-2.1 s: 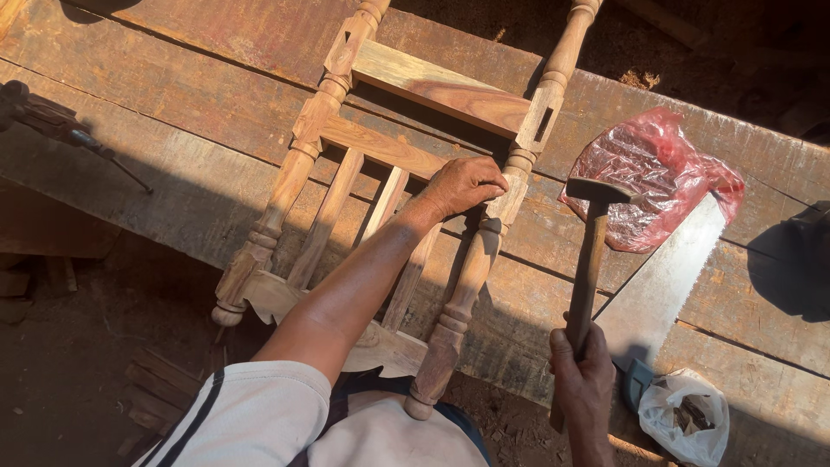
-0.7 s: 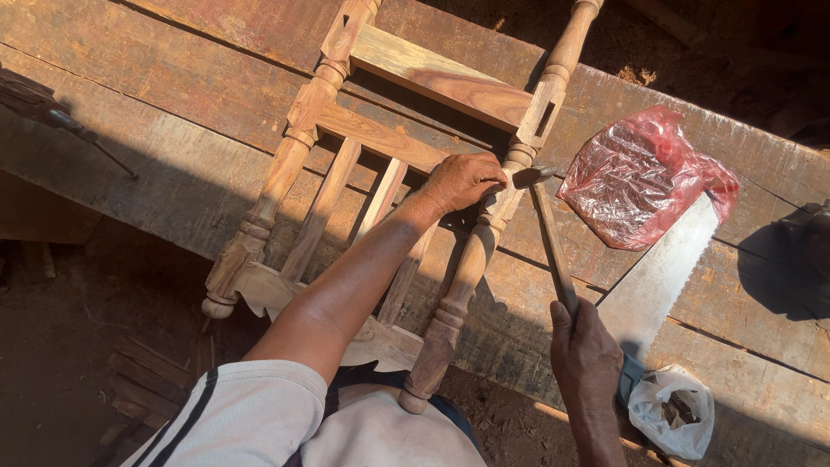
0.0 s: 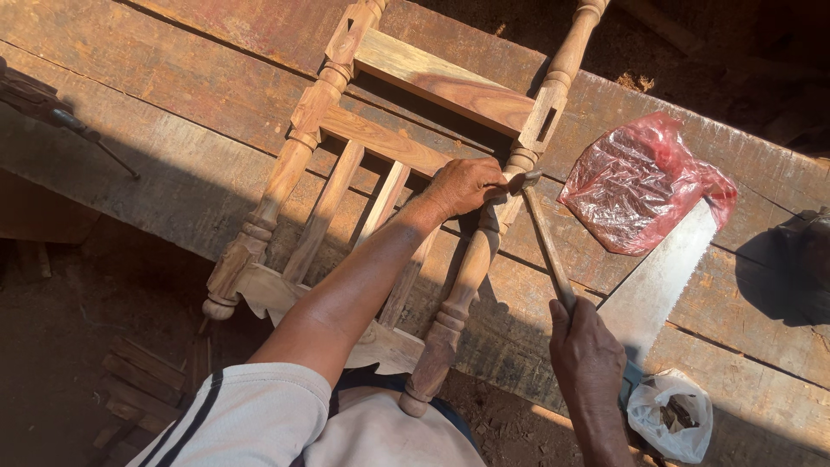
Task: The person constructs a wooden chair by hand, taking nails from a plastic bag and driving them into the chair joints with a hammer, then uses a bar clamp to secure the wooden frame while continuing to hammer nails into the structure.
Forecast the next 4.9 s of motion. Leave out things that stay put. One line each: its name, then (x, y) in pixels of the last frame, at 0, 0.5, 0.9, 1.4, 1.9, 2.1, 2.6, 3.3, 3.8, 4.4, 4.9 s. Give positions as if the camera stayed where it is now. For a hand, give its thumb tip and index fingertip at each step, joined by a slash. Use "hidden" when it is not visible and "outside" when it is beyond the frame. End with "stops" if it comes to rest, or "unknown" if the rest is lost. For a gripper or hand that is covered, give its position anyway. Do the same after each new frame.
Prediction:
wooden-handled hammer: (549, 249) (581, 242) (569, 244) (588, 251) (561, 255) (568, 245) (577, 244) (534, 262) (532, 312) (509, 293) (509, 293)
handful of small nails: hidden hidden hidden hidden hidden hidden hidden hidden (457, 302) (400, 309) (380, 297)
left hand: (505, 194)/(503, 188) (487, 171)/(492, 167) (483, 171)/(487, 168) (481, 169)/(487, 166) (483, 168)/(489, 168) (486, 166)/(489, 167) (483, 167)/(486, 168) (473, 163)/(479, 168) (416, 254)/(478, 262) (386, 267)/(430, 278) (385, 262)/(403, 276)
right hand: (555, 307)/(568, 316) (572, 312)/(588, 313) (557, 315)/(569, 320) (567, 306)/(585, 311) (567, 303)/(578, 311) (559, 308)/(572, 318) (557, 307)/(572, 317) (539, 304)/(553, 318) (531, 331)/(551, 318) (406, 328)/(409, 317) (391, 292)/(396, 286)

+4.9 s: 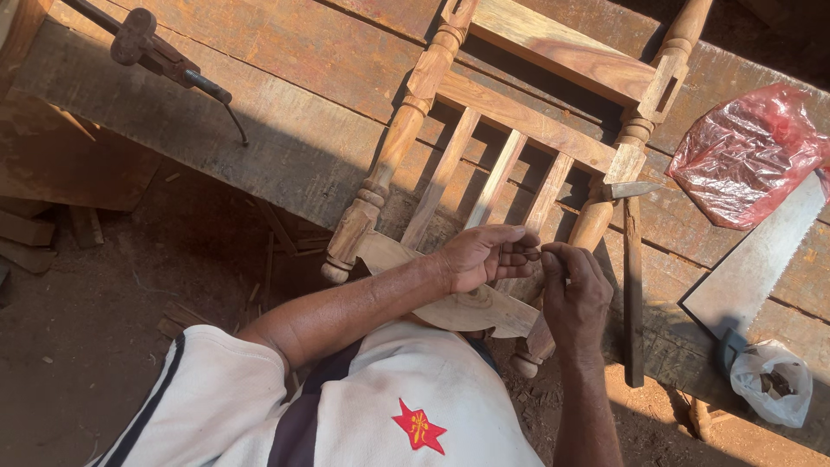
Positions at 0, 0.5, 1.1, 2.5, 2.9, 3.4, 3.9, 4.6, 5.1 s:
wooden-handled hammer: (633, 266) (633, 266) (627, 195) (465, 82) (461, 104) (471, 92) (483, 75) (465, 88) (483, 78)
left hand: (516, 225)/(532, 240) (468, 167)/(474, 170) (425, 56)/(428, 52) (426, 59)/(428, 49) (427, 58)/(427, 51) (364, 73)/(365, 63) (332, 122)/(340, 132) (339, 132)/(350, 134) (336, 138)/(339, 135)
right hand: (546, 252)/(548, 247) (610, 247)/(651, 243) (582, 243)/(606, 235) (482, 144)/(486, 101) (479, 149)/(483, 112) (478, 159)/(480, 123) (483, 155)/(488, 115) (473, 156)/(478, 119) (479, 155)/(490, 113)

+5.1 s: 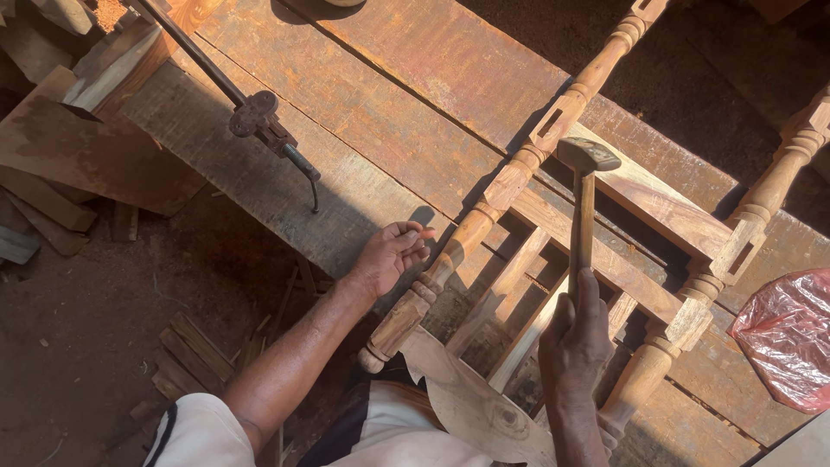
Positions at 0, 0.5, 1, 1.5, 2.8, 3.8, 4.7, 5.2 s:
wooden-handled hammer: (582, 235) (549, 239) (550, 270) (552, 269) (549, 269) (541, 244) (567, 232) (538, 246)
left hand: (412, 233)/(415, 229) (415, 232)/(424, 234) (421, 225)/(425, 223) (449, 208)/(458, 200) (509, 183)/(510, 179) (500, 187)/(506, 175) (496, 201)/(497, 172) (487, 233)/(480, 174)
right hand: (560, 298)/(583, 269) (547, 291)/(558, 258) (546, 324)/(561, 292) (546, 325)/(563, 292) (546, 324)/(565, 301) (542, 296)/(553, 265) (551, 299)/(571, 265) (543, 296)/(563, 263)

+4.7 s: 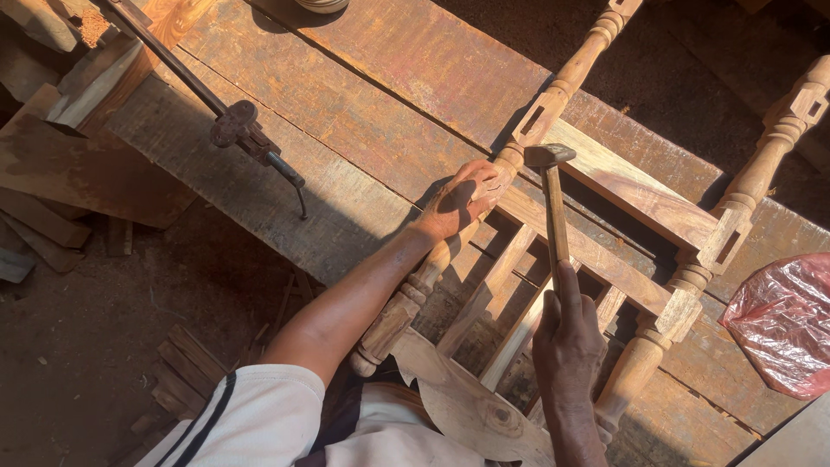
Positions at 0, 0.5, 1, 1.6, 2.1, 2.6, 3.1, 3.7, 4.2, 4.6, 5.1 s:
wooden-handled hammer: (558, 232) (530, 247) (540, 233) (526, 248) (537, 242) (546, 239) (541, 308) outside outside stops
left hand: (486, 203)/(487, 174) (479, 235)/(470, 177) (479, 234)/(467, 177) (480, 237)/(468, 181) (480, 235)/(472, 179) (479, 237)/(470, 181) (476, 229)/(463, 181) (438, 265)/(422, 220) (438, 360)/(409, 303) (445, 362)/(413, 316) (450, 353)/(420, 308)
right hand: (543, 300)/(561, 265) (535, 297)/(552, 263) (531, 297)/(543, 266) (535, 297)/(553, 262) (531, 297)/(541, 266) (535, 297)/(550, 262) (545, 356)/(573, 334) outside outside outside outside

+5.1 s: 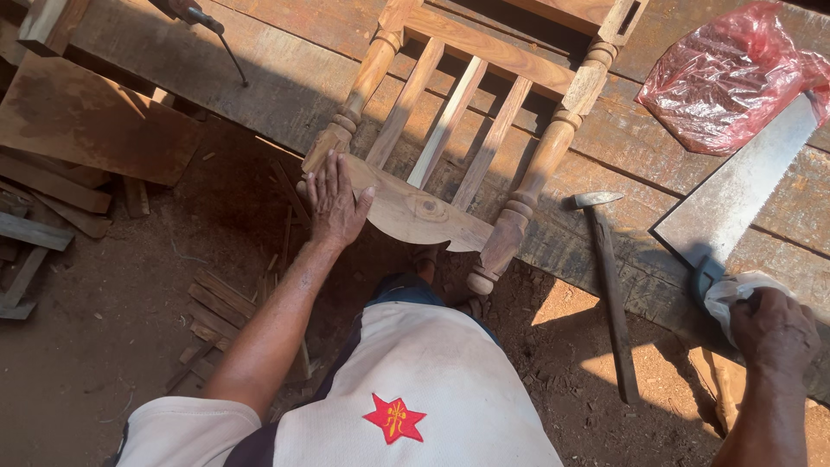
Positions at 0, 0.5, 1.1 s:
left hand: (370, 191)/(336, 157) (393, 179)/(399, 162) (474, 218)/(483, 217)
right hand: (742, 295)/(758, 303) (735, 309)/(737, 305) (540, 270)/(565, 260)

